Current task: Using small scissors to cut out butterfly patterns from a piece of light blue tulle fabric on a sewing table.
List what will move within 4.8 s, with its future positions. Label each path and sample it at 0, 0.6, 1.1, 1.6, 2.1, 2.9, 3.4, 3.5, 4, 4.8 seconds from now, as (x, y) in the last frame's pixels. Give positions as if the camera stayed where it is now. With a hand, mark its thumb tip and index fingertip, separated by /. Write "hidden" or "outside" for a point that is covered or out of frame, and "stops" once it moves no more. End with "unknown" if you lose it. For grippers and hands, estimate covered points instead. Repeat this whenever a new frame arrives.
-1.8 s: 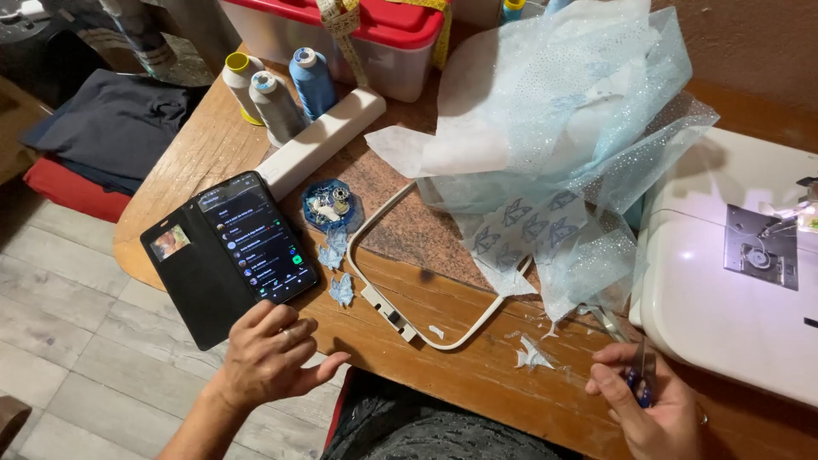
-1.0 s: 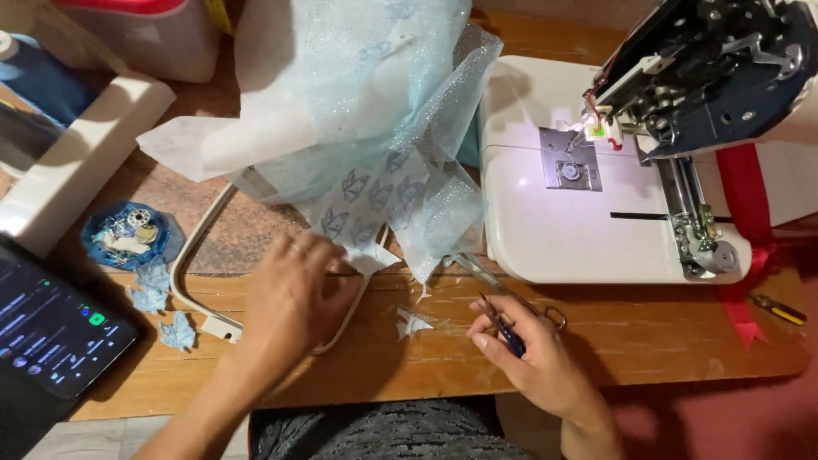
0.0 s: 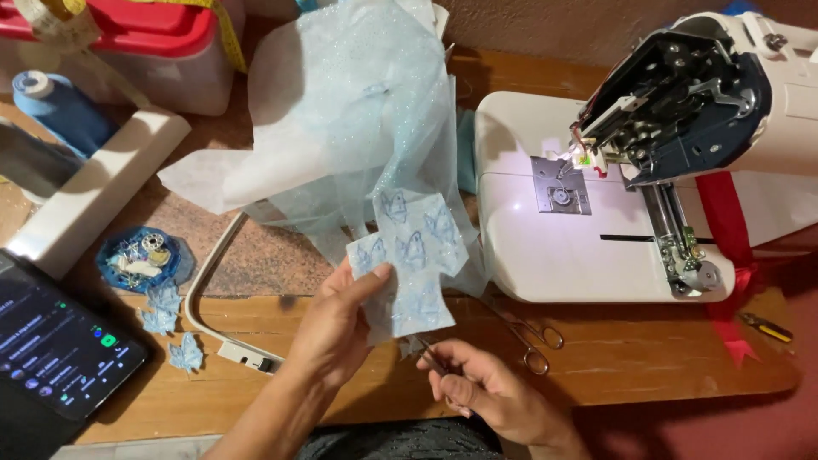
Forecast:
small blue-handled thread snips: (437, 364) (452, 354) (440, 323) (439, 319) (440, 315) (464, 308) (438, 300) (434, 300) (440, 297) (417, 296)
left hand: (388, 270)/(392, 251) (389, 253)/(389, 240) (397, 257)/(395, 254) (402, 261)/(398, 258) (406, 264)/(410, 251) (402, 301)/(395, 238) (404, 312)/(398, 238) (400, 315)/(391, 238) (399, 309)/(389, 234) (397, 313)/(396, 237)
right hand: (443, 381)/(419, 367) (448, 355)/(428, 347) (443, 325)/(428, 338) (444, 318)/(429, 339) (440, 311)/(446, 348) (474, 299)/(482, 342) (449, 297)/(455, 328) (447, 297)/(453, 330) (447, 293)/(454, 330) (425, 291)/(435, 325)

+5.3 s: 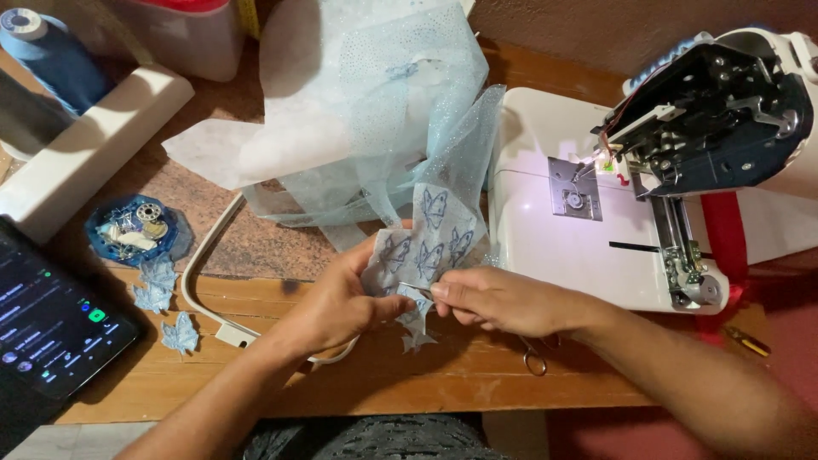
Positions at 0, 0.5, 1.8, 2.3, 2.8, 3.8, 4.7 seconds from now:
small blue-handled thread snips: (428, 291) (439, 272) (471, 216) (484, 283) (447, 318) (441, 305) (442, 305)
light blue embroidered tulle with white backing: (387, 151) (391, 145) (388, 132) stops
small blue butterfly cutout: hidden (423, 295) (321, 323) (418, 285) (412, 267) (416, 272) (416, 275)
left hand: (412, 306)/(416, 231) (424, 296)/(430, 219) (315, 320)/(303, 261) (411, 287)/(412, 251) (415, 270)/(397, 292) (421, 278)/(407, 294) (422, 282)/(411, 297)
right hand: (442, 286)/(447, 321) (455, 271)/(456, 302) (459, 261)/(462, 212) (440, 307)/(458, 290) (459, 308)/(424, 320) (453, 295)/(427, 320) (454, 292)/(431, 322)

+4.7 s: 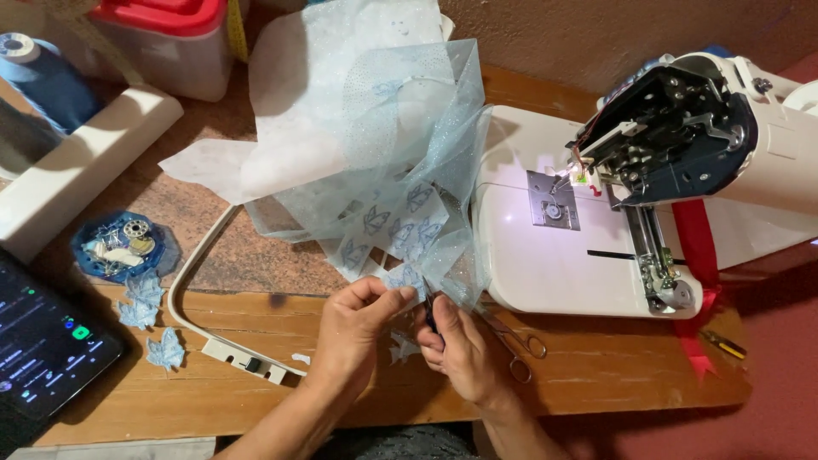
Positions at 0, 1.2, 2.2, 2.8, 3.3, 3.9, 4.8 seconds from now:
small blue-handled thread snips: (429, 312) (436, 317) (453, 303) (433, 315) stops
right hand: (440, 299)/(419, 328) (446, 296)/(436, 334) (466, 290)/(431, 312) (444, 298)/(425, 333) stops

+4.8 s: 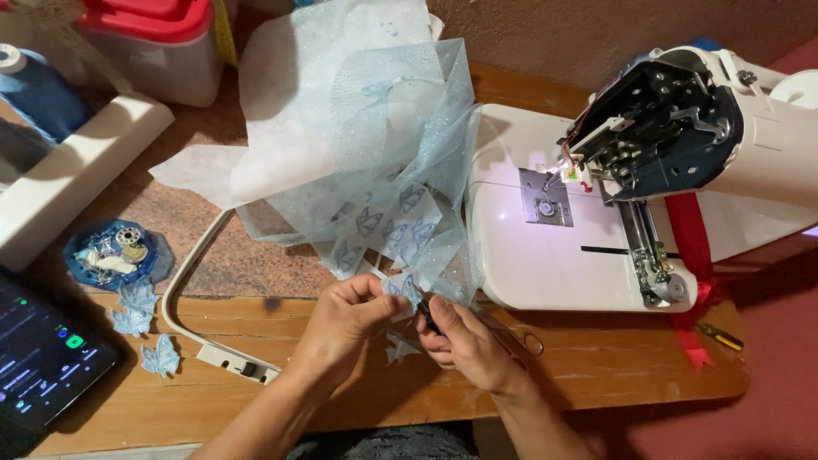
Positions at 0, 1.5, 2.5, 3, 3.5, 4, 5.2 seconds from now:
right hand: (437, 301)/(421, 333) (435, 299)/(421, 331) (438, 296)/(420, 332) (435, 296)/(422, 335) (433, 294)/(407, 314) (435, 298)/(414, 332) (429, 295)/(416, 329)

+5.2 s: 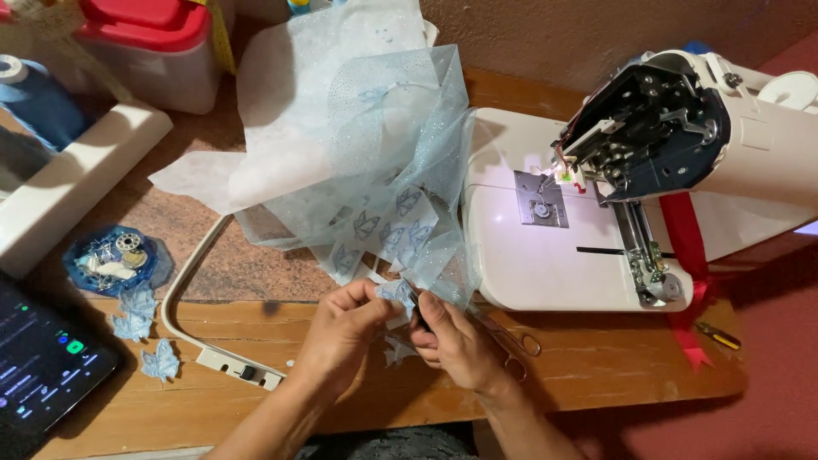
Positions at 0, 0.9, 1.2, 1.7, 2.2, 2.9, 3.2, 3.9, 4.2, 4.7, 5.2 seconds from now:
small blue-handled thread snips: (421, 313) (430, 298) (421, 299) (413, 308) (406, 319) (403, 316) (408, 315) (405, 309) stops
small blue butterfly cutout: (396, 296) (382, 293) (374, 314) (366, 282) (375, 284) (375, 286) (374, 283) (375, 287) (374, 289) (375, 294) (376, 297)
left hand: (399, 305)/(386, 313) (385, 301)/(371, 307) (374, 319)/(364, 320) (378, 290)/(385, 284) (384, 296)/(375, 298) (385, 297)/(373, 301) (383, 294)/(377, 296) (386, 301)/(377, 298) (383, 305)/(378, 300) (382, 307)/(374, 306) (378, 309)/(374, 308)
right hand: (427, 297)/(414, 331) (440, 291)/(420, 320) (392, 320)/(387, 310) (427, 298)/(399, 320) (413, 303)/(389, 323) (411, 299)/(392, 324) (417, 305)/(394, 332) (412, 304)/(403, 335) stops

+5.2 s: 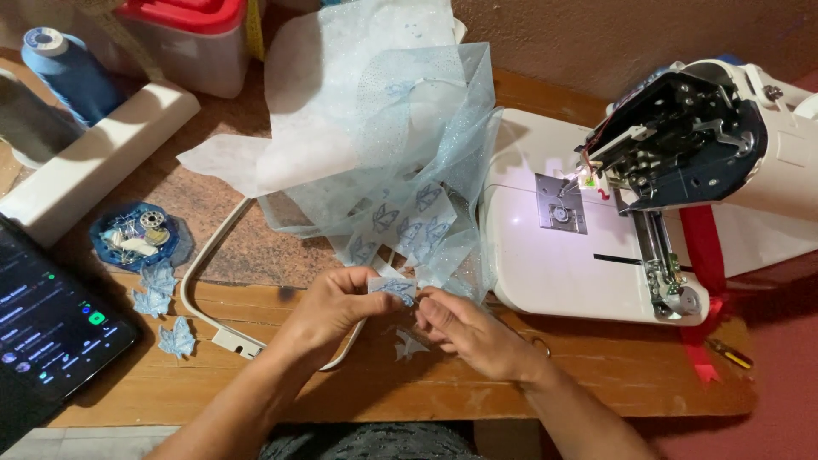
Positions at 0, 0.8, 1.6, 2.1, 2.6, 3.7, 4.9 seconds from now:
small blue-handled thread snips: (418, 300) (417, 301) (450, 262) (434, 310) (421, 299) (416, 296) (415, 294)
small blue butterfly cutout: (392, 290) (394, 293) (407, 279) (396, 274) (395, 265) (396, 267) (395, 280)
left hand: (394, 303)/(390, 301) (405, 309)/(398, 303) (409, 304)/(404, 289) (392, 278)/(388, 277) (392, 268)/(379, 280) (389, 270)/(383, 278) (388, 280)/(384, 287)
right hand: (428, 306)/(422, 330) (427, 298)/(417, 327) (423, 275)/(420, 277) (437, 287)/(437, 328) (427, 291)/(417, 323) (425, 295)/(421, 326) (419, 302)/(418, 331)

